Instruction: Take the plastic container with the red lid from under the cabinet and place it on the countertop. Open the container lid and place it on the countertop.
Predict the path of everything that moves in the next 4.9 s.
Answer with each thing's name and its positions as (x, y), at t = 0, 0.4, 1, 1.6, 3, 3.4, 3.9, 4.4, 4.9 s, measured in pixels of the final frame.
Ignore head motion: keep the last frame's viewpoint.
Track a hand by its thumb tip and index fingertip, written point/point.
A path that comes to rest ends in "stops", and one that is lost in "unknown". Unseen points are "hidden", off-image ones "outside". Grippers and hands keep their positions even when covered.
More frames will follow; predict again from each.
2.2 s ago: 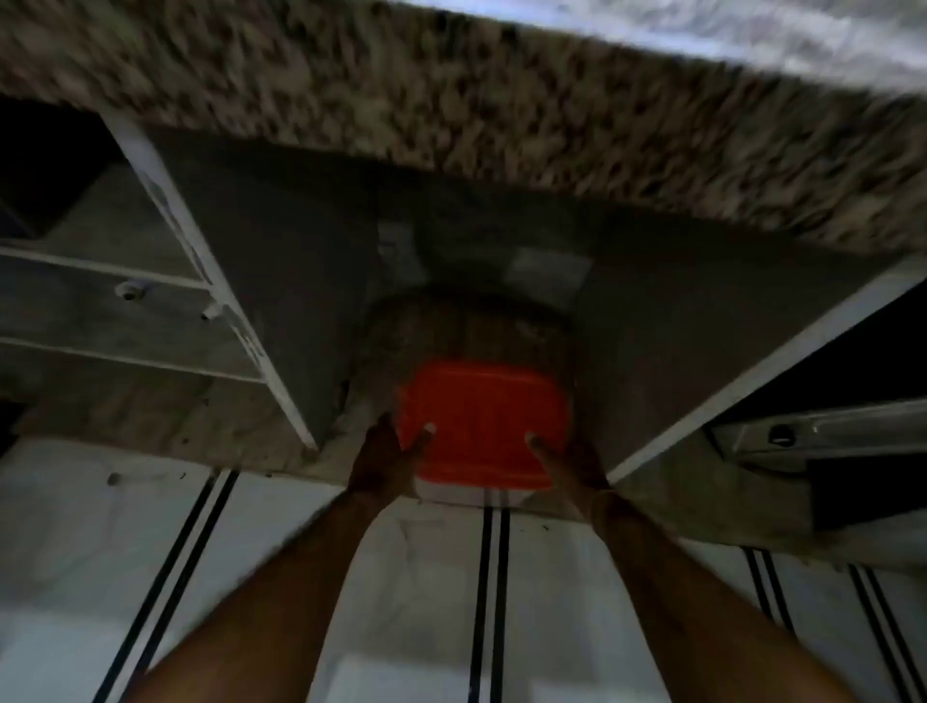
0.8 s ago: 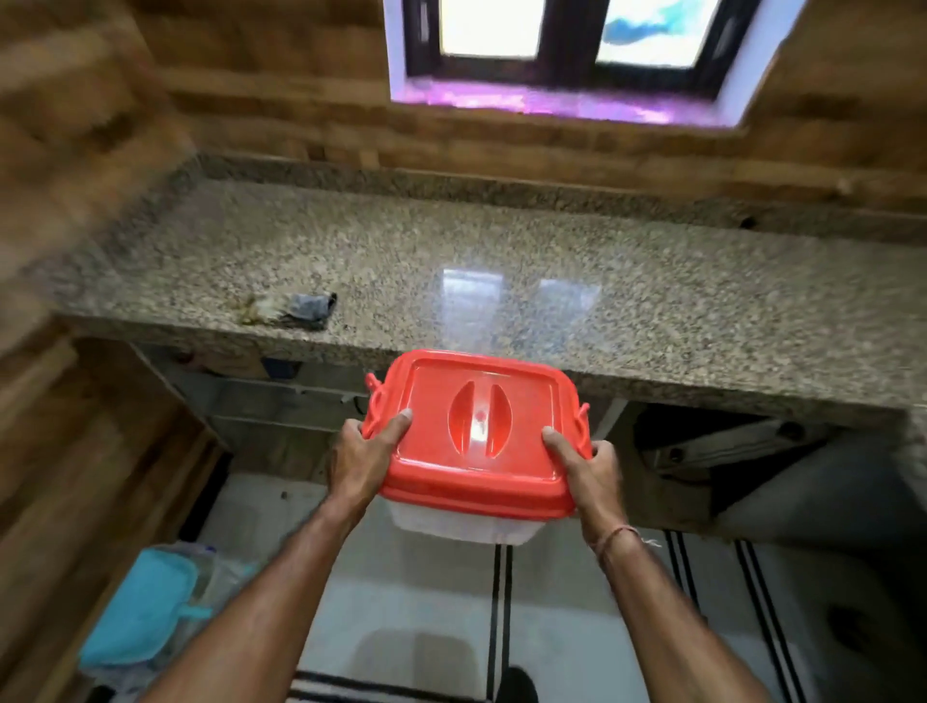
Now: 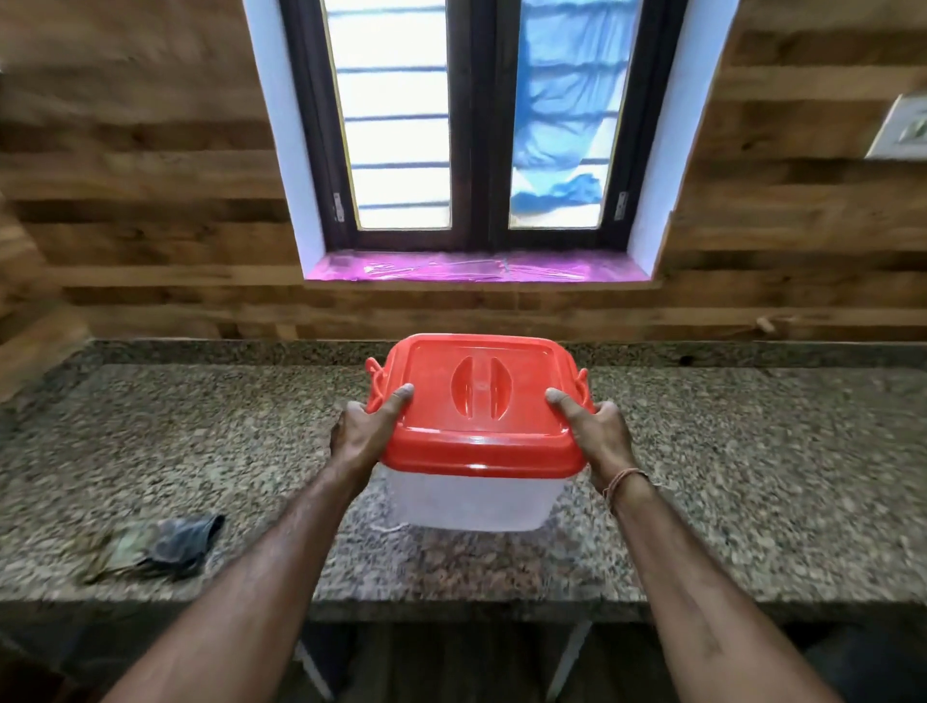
clear plastic container: (475, 467) (499, 442) (502, 415) stops
red plastic lid: (481, 400) (499, 388) (500, 390) (499, 389) (652, 352) (688, 429) (655, 469) (649, 433) (649, 433)
left hand: (410, 380)/(392, 412) (439, 372)/(415, 400) (403, 370)/(413, 385) (436, 362)/(423, 374) (601, 390)/(567, 361) (594, 392)/(572, 367) (594, 392)/(572, 369) (567, 369)/(532, 351) (317, 302)/(282, 288)
right hand: (551, 387)/(573, 406) (557, 379)/(580, 388) (569, 357)/(568, 391) (605, 379)/(590, 395) (711, 371)/(726, 369) (739, 431)/(753, 427) (706, 478)/(721, 474) (630, 353)/(627, 353) (405, 265)/(407, 260)

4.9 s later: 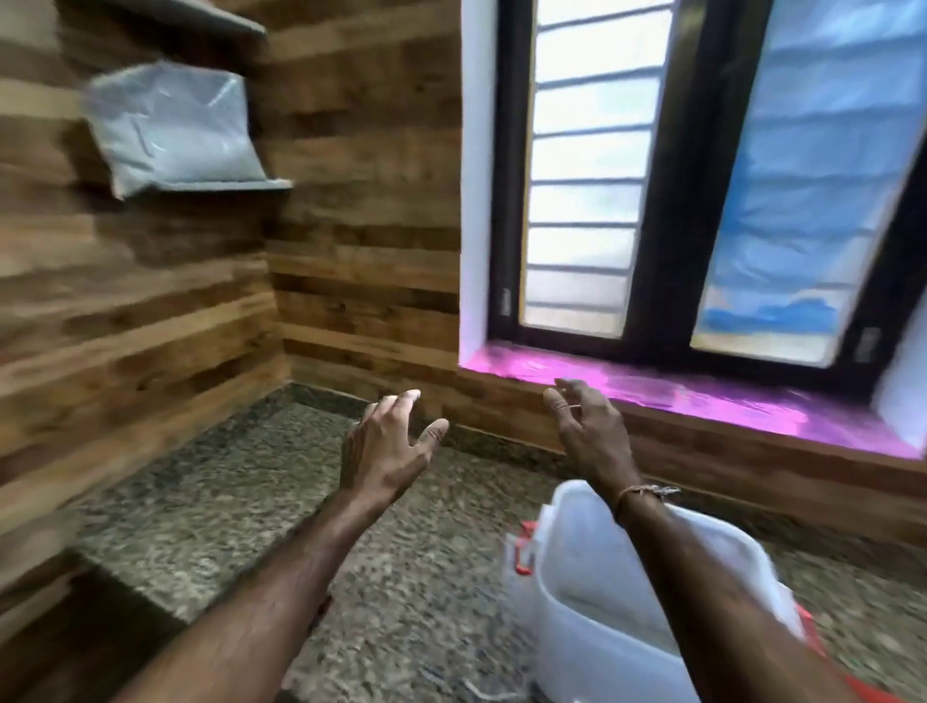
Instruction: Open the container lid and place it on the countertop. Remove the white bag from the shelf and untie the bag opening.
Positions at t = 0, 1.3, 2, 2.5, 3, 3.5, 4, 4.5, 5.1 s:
white zippered bag: (177, 128) (130, 121) (129, 119) (197, 149) (316, 327) (334, 491) (304, 528) (296, 523) (343, 519)
left hand: (446, 421)/(417, 394) (138, 81)/(113, 57) (88, 34)/(81, 43) (162, 68)/(161, 85) (320, 296)/(308, 315) (337, 491)/(310, 508) (320, 555)/(318, 553) (300, 569)/(305, 559) (316, 569)/(315, 571)
right hand: (548, 396)/(552, 386) (171, 93)/(168, 59) (197, 77)/(196, 85) (276, 103)/(287, 111) (416, 303)/(427, 311) (430, 454)/(435, 458) (370, 529)/(355, 515) (317, 570)/(331, 534) (323, 558)/(328, 580)

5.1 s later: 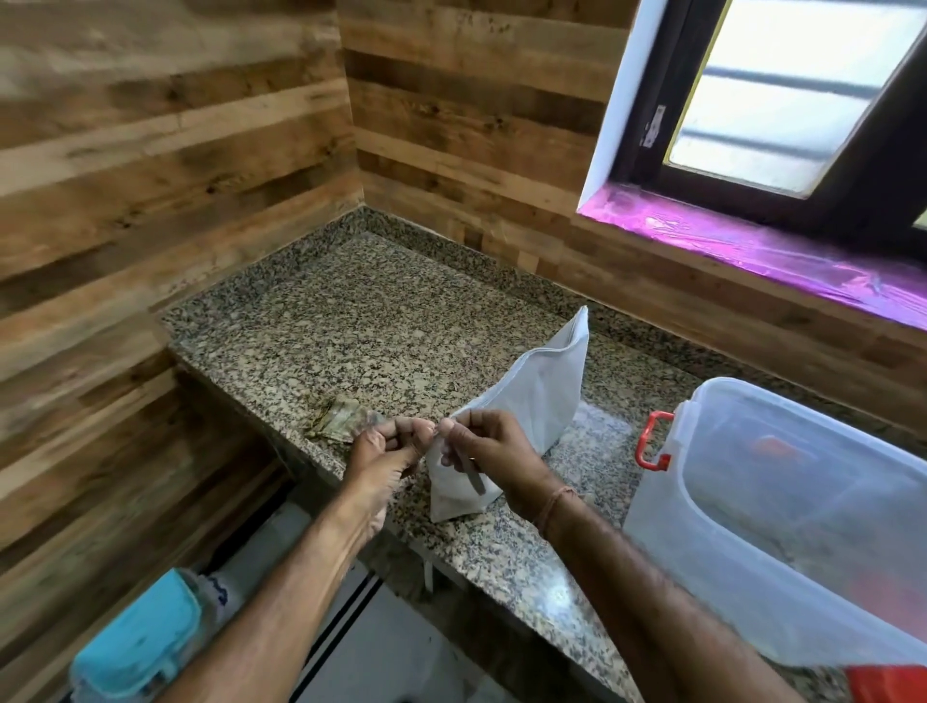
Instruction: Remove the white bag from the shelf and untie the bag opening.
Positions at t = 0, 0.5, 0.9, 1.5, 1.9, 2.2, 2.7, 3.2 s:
white zippered bag: (514, 413) (510, 432) (512, 434) (509, 422) (505, 418) (508, 418) (501, 414) (503, 424)
left hand: (439, 437)/(433, 434) (443, 445)/(436, 444) (502, 402)/(487, 406) (518, 390)/(506, 392) (528, 376)/(524, 386) (530, 383)/(535, 391) (503, 359)/(508, 368) (534, 371)/(517, 380)
right hand: (444, 425)/(446, 446) (515, 377)/(515, 395) (533, 359)/(534, 377) (604, 308)/(602, 326) (555, 356)/(540, 377) (536, 368)/(520, 383) (559, 356)/(554, 375) (546, 368)/(551, 373)

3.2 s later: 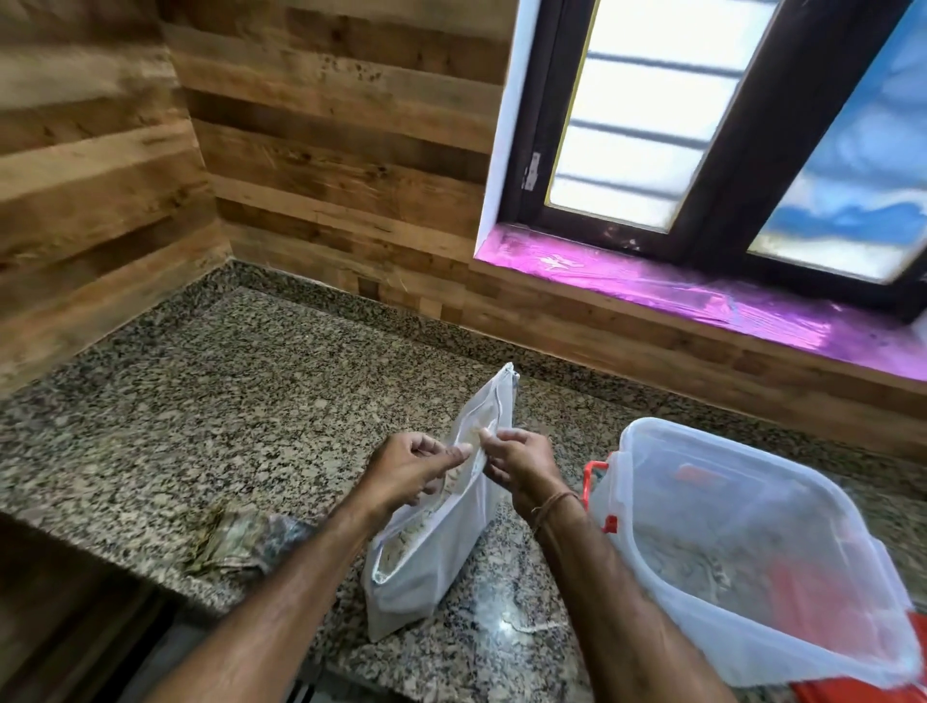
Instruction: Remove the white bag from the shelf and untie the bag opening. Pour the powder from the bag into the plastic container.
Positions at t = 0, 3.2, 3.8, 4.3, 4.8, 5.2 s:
white zippered bag: (442, 515) (440, 488) (562, 362) (747, 418) (771, 462) (771, 474)
left hand: (468, 451)/(448, 459) (367, 537)/(383, 519) (493, 382)/(466, 347) (659, 441)/(657, 382) (715, 496)/(673, 404) (705, 496)/(679, 419)
right hand: (477, 438)/(482, 442) (475, 412)/(486, 425) (637, 248)/(633, 274) (870, 331)/(843, 354) (910, 425)/(855, 416) (891, 468)/(836, 455)

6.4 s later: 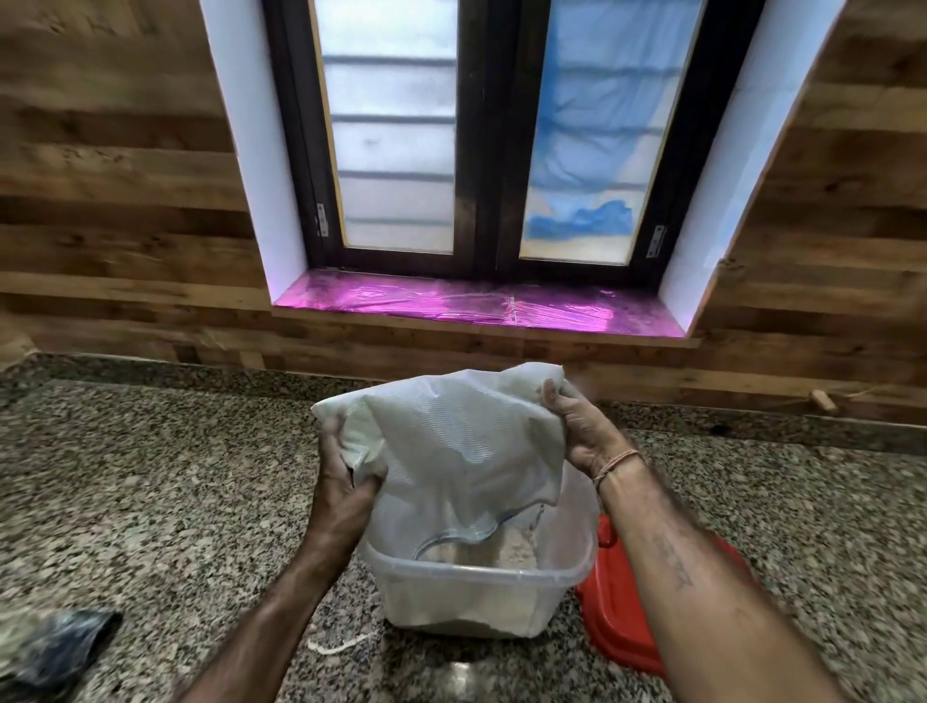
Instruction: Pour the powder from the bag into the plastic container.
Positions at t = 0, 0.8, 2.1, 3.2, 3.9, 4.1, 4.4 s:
white zippered bag: (456, 452) (462, 455) (470, 472) (473, 477) (466, 463) stops
left hand: (388, 456)/(347, 405) (368, 399)/(359, 400) (411, 401)/(397, 404) (494, 400)/(469, 409) (512, 357)/(496, 373) stops
right hand: (541, 381)/(528, 383) (571, 367)/(563, 368) (563, 383)/(572, 384) (573, 392)/(587, 389) (598, 346)/(595, 322) (610, 336)/(611, 321) (610, 326)/(605, 307)

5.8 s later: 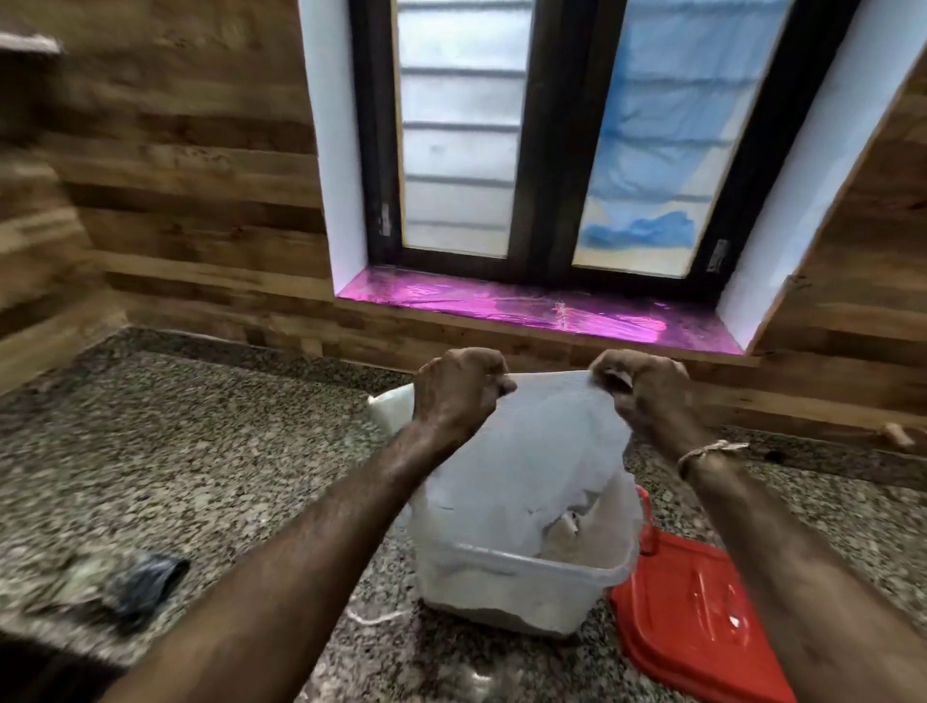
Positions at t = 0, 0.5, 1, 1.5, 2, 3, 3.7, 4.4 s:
white zippered bag: (517, 457) (514, 457) (509, 448) (513, 449) (515, 446) (520, 437) (519, 451) (514, 445)
left hand: (513, 374)/(500, 375) (488, 372)/(466, 369) (447, 349)/(373, 281) (450, 382)/(414, 322) (450, 423)/(429, 382) (441, 471)/(424, 476) (471, 379)/(446, 326) (424, 362)/(416, 361)
right hand: (593, 383)/(589, 376) (508, 381)/(515, 371) (514, 359)/(527, 364) (519, 359)/(531, 368) (468, 361)/(476, 346) (492, 337)/(505, 342) (471, 355)/(474, 353) (615, 386)/(635, 381)

